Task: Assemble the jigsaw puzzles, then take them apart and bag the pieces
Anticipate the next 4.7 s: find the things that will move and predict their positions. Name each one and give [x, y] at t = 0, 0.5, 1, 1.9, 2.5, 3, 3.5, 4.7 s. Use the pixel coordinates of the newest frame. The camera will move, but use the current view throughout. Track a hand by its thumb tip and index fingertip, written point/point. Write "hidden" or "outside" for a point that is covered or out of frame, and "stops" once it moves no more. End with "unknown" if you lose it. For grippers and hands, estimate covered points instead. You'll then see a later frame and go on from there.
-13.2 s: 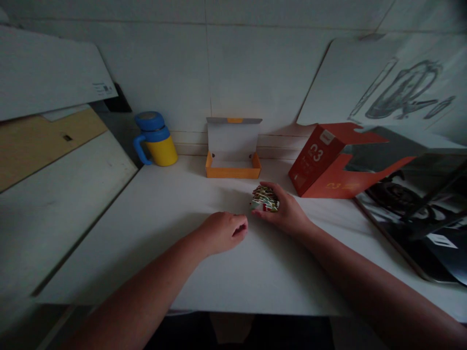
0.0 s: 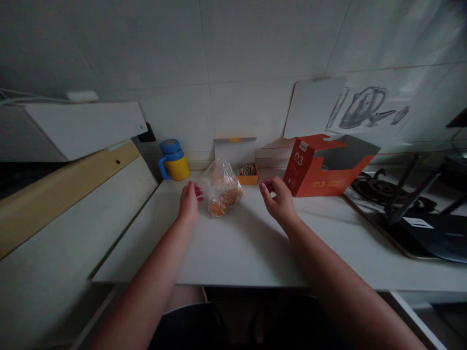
clear bubble-wrap bag with puzzle pieces: [222, 189] [218, 199] [211, 201] [224, 211] [236, 210] [245, 217] [247, 218] [249, 216]
left hand: [194, 178]/[198, 185] [208, 189]/[206, 193] [212, 191]/[210, 191] [200, 184]/[206, 191] [215, 190]/[221, 194] [224, 198]/[231, 197] [225, 198]/[234, 198] [226, 203]/[220, 206]
right hand: [262, 185]/[263, 189] [250, 196]/[252, 199] [250, 194]/[252, 198] [248, 200]/[251, 194] [243, 215]/[235, 207] [234, 229]/[234, 193] [231, 224]/[235, 194] [237, 225]/[234, 200]

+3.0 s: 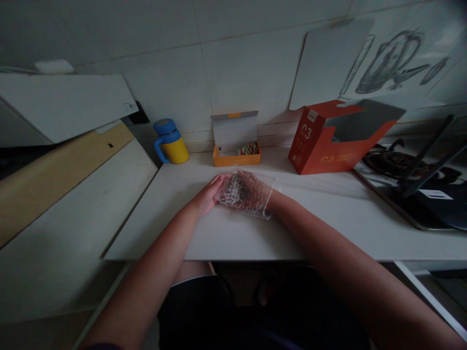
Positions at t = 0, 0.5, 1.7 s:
left hand: [224, 177]/[231, 177] [224, 178]/[234, 177] [225, 183]/[220, 186]

